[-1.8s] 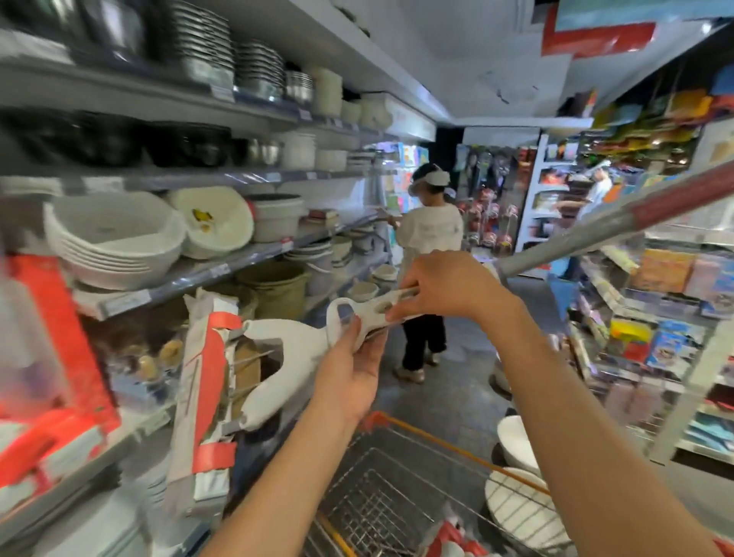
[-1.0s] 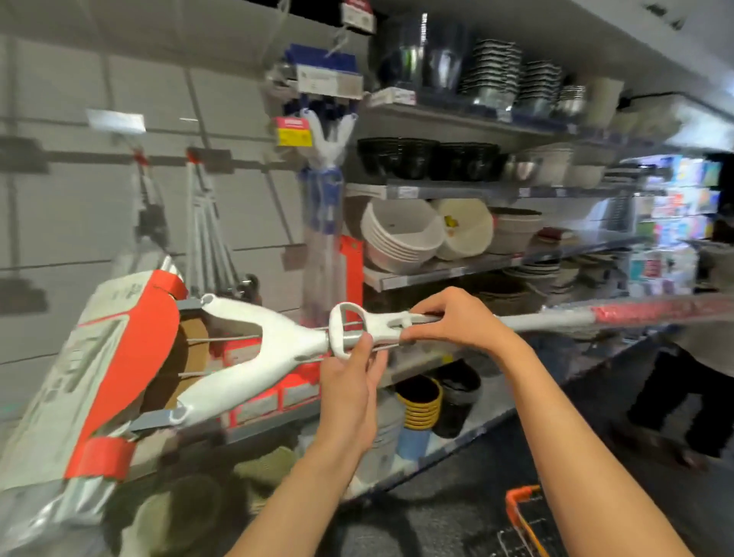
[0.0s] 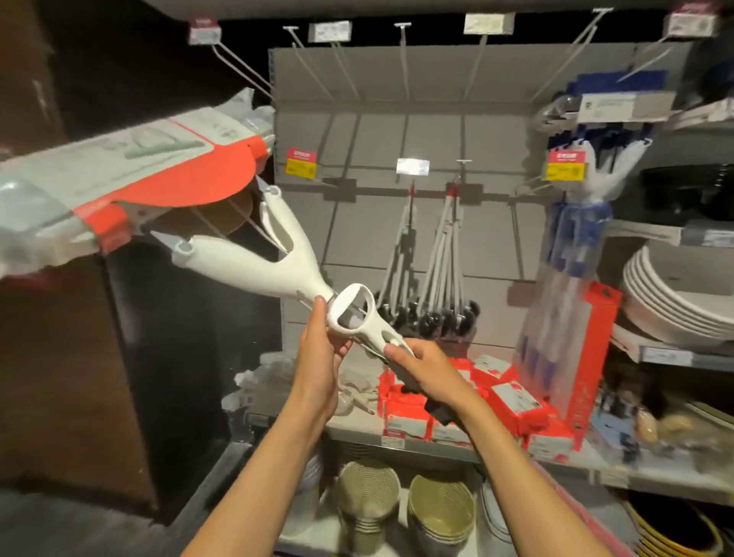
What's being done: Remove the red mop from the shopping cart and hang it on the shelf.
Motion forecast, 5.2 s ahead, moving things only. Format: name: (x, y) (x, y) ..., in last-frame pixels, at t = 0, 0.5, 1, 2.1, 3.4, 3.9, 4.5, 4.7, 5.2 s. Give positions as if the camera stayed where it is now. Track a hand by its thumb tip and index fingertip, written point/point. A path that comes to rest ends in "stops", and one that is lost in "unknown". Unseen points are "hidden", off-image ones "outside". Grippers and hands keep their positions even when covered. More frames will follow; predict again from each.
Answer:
red sponge mop with Y-shaped white neck: (373, 332) (379, 333) (390, 344) (375, 349) (257, 200) (258, 173) (255, 145) (257, 139) (265, 132)
left hand: (322, 300)/(353, 300) (324, 265)/(332, 264) (355, 257)/(359, 256) (344, 234)/(310, 194) (239, 118)/(215, 90) (237, 96)/(215, 72) (232, 74)/(211, 51) (233, 69)/(212, 47) (239, 64)/(219, 43)
right hand: (381, 346)/(391, 368) (383, 350)/(385, 370) (422, 253)/(414, 245) (392, 237)/(425, 199) (276, 115)/(299, 98) (267, 98)/(291, 73) (259, 74)/(277, 57) (259, 71)/(277, 54) (262, 68)/(280, 50)

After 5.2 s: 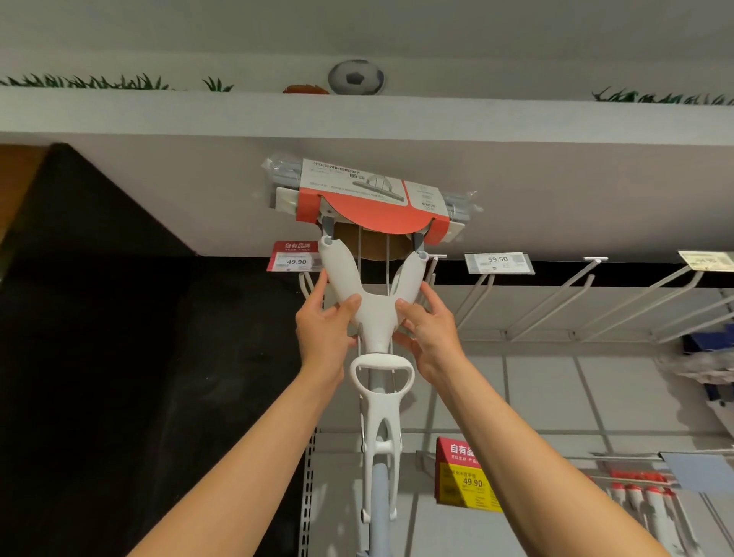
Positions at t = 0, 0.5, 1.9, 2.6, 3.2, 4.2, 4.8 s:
red sponge mop with Y-shaped white neck: (383, 405) (371, 414) (357, 426) (360, 444) (368, 440) (373, 446) (367, 442)
left hand: (359, 297)/(323, 269) (357, 304)/(318, 273) (341, 344)/(321, 319) (343, 368)/(325, 345) (350, 372)/(333, 352) (352, 375)/(351, 370) (337, 399)/(346, 395)
right hand: (395, 303)/(415, 281) (390, 309)/(404, 283) (376, 349)/(393, 326) (371, 371)/(385, 356) (378, 374)/(382, 361) (382, 385)/(395, 373) (373, 399)/(377, 387)

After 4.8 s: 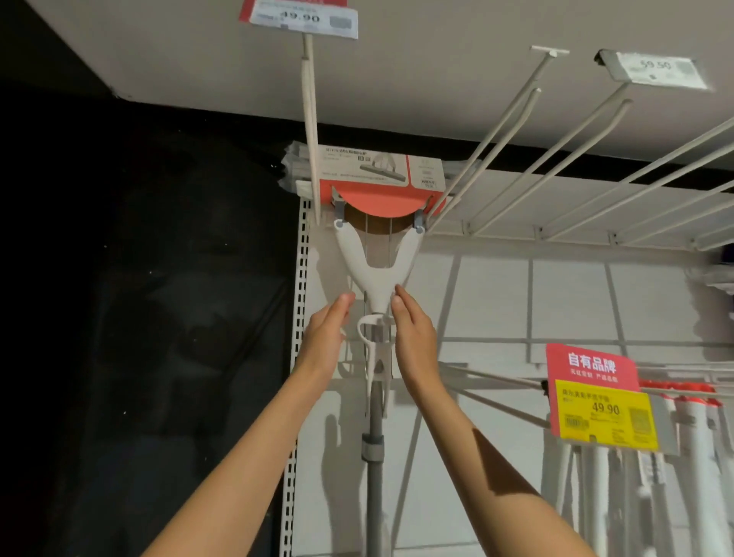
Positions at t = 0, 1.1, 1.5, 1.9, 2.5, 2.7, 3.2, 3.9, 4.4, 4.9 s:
red sponge mop with Y-shaped white neck: (377, 350) (397, 378) (397, 378) hidden hidden hidden hidden hidden hidden hidden
left hand: (346, 294)/(355, 291) outside unknown
right hand: (395, 297)/(397, 282) outside unknown

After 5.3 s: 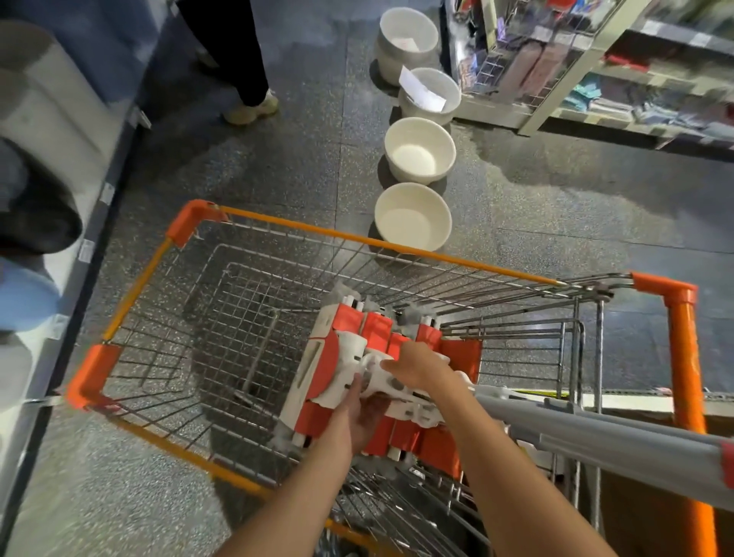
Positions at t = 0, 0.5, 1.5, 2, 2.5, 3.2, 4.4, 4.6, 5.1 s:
red sponge mop with wide roller head: (387, 379) (398, 384) outside hidden hidden hidden hidden hidden hidden
left hand: (363, 371)/(380, 381) (368, 376)/(392, 384) outside unknown
right hand: (385, 359)/(401, 377) (391, 365)/(412, 360) unknown

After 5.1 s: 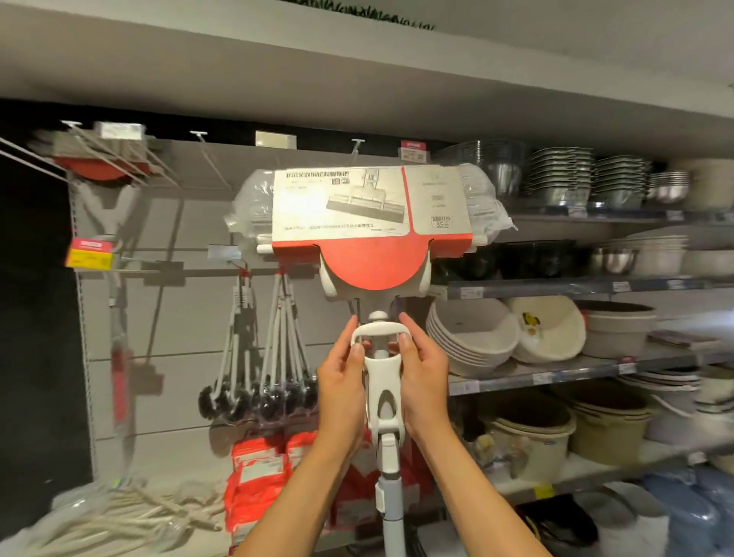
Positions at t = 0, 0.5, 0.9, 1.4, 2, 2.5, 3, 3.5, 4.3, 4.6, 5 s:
red sponge mop with wide roller head: (384, 377) (340, 305) (317, 269) (318, 251) (331, 234) (327, 201) (318, 188) (319, 185) (326, 193) (326, 191) (321, 202)
left hand: (359, 343)/(359, 318) (319, 274)/(318, 254) (310, 266)/(292, 239) (310, 244)/(294, 222) (322, 227)/(309, 210) (319, 196)/(306, 178) (310, 180)/(300, 164) (313, 176)/(300, 160) (322, 181)/(314, 164) (321, 184)/(313, 167) (315, 195)/(313, 183)
right hand: (401, 336)/(401, 314) (358, 273)/(356, 258) (333, 246)/(329, 232) (332, 228)/(330, 217) (335, 229)/(337, 210) (332, 202)/(330, 182) (320, 186)/(316, 171) (320, 182)/(316, 169) (328, 189)/(319, 180) (327, 194)/(319, 183) (321, 202)/(317, 193)

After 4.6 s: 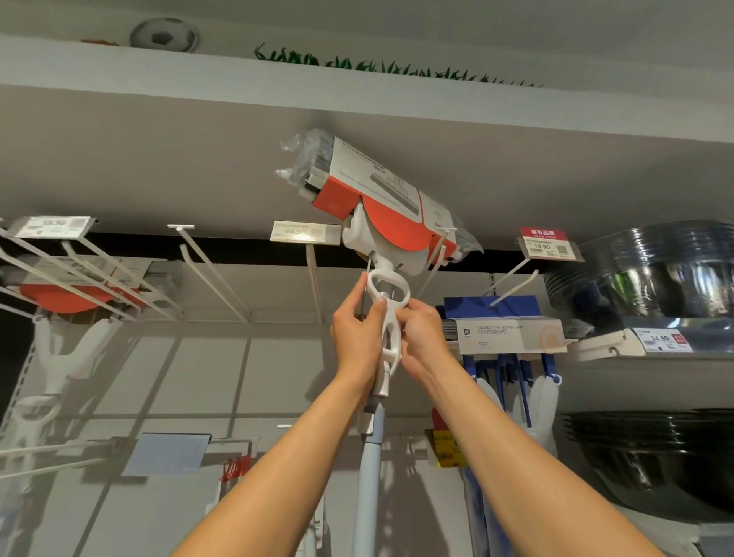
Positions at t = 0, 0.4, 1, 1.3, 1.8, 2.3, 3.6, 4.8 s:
red sponge mop with wide roller head: (390, 315) (379, 335) (372, 349) (371, 349) (371, 349) (360, 355) (358, 371) (358, 375)
left hand: (379, 300)/(365, 272) (368, 323)/(364, 302) (355, 364)/(380, 375) (353, 405)/(375, 408) (373, 499)/(389, 520) (366, 487)/(380, 504) (358, 477)/(371, 491) (355, 515)/(367, 530)
right hand: (390, 320)/(377, 299) (378, 336)/(371, 318) (381, 352)/(369, 348) (381, 374)/(373, 382) (371, 427)/(382, 397) (364, 421)/(369, 401) (359, 427)/(363, 410) (358, 484)/(354, 476)

